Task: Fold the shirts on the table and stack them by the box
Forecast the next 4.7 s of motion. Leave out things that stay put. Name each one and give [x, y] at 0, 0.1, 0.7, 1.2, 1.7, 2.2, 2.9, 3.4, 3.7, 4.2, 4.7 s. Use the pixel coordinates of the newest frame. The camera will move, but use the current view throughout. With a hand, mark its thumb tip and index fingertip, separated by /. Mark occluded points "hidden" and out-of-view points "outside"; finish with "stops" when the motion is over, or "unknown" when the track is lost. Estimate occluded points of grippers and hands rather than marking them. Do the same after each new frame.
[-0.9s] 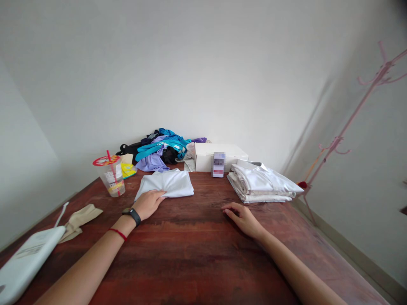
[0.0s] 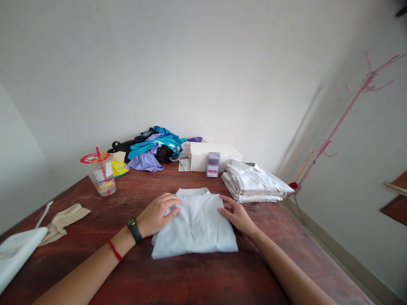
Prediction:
pale blue button-up shirt: [195, 223] [195, 223] [197, 229] [197, 246] [199, 258] [201, 274] [201, 283] [199, 285] [199, 286] [192, 274] [190, 276]
left hand: [180, 209]/[184, 206] [174, 204]/[177, 193] [173, 200]/[175, 189] [177, 207]/[182, 205] [181, 230]/[184, 215] [183, 218]/[175, 222] [182, 217]/[175, 224] [182, 216]/[176, 223] [182, 214]/[177, 220] [155, 185]/[151, 192] [183, 221]/[181, 224]
right hand: [219, 208]/[218, 197] [219, 209]/[218, 195] [224, 216]/[217, 210] [222, 220]/[214, 216] [230, 220]/[213, 238] [215, 220]/[208, 222] [214, 221]/[208, 224] [208, 235]/[202, 229] [206, 245]/[201, 237] [222, 208]/[228, 218] [222, 212]/[225, 218]

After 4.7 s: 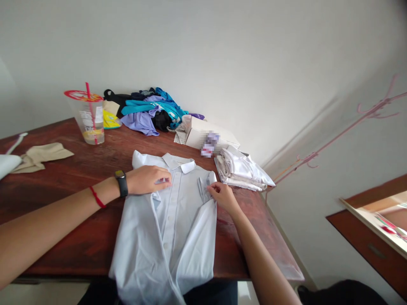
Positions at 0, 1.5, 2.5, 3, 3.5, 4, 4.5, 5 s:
right hand: [208, 187]/[209, 192] [203, 198]/[210, 198] [217, 193]/[220, 199] [226, 179]/[229, 187] [229, 182]/[234, 188] [175, 260]/[184, 256] [227, 238]/[225, 231] [201, 249]/[189, 236]

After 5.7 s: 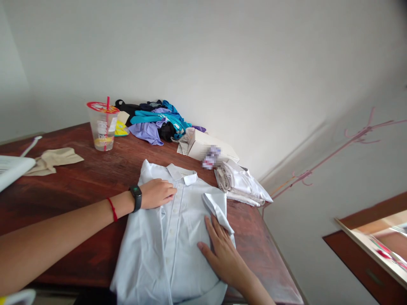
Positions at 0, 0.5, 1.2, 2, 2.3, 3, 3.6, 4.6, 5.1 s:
pale blue button-up shirt: [173, 235] [173, 237] [177, 233] [166, 243] [171, 251] [166, 242] [171, 229] [168, 243] [162, 244]
left hand: [173, 197]/[170, 198] [171, 197]/[170, 202] [187, 236]/[174, 232] [91, 231]/[78, 235] outside/[213, 300] [220, 238]/[223, 220] [224, 218]/[226, 205] [221, 220]/[221, 201] [211, 209]/[211, 194]
right hand: [202, 244]/[206, 217] [221, 230]/[223, 215] [220, 228]/[223, 213] [227, 226]/[224, 212] [227, 227]/[225, 214] [226, 202]/[224, 202] [246, 210]/[242, 209] [217, 294]/[215, 293] [228, 287]/[236, 304]

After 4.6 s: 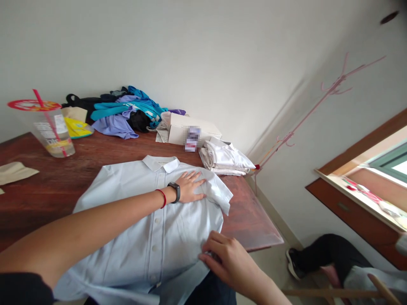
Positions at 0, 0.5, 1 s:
left hand: [206, 197]/[205, 180] [196, 189]/[195, 175] [180, 169]/[170, 160]
right hand: [202, 260]/[201, 259] [212, 252]/[221, 262] [211, 213]/[215, 202]

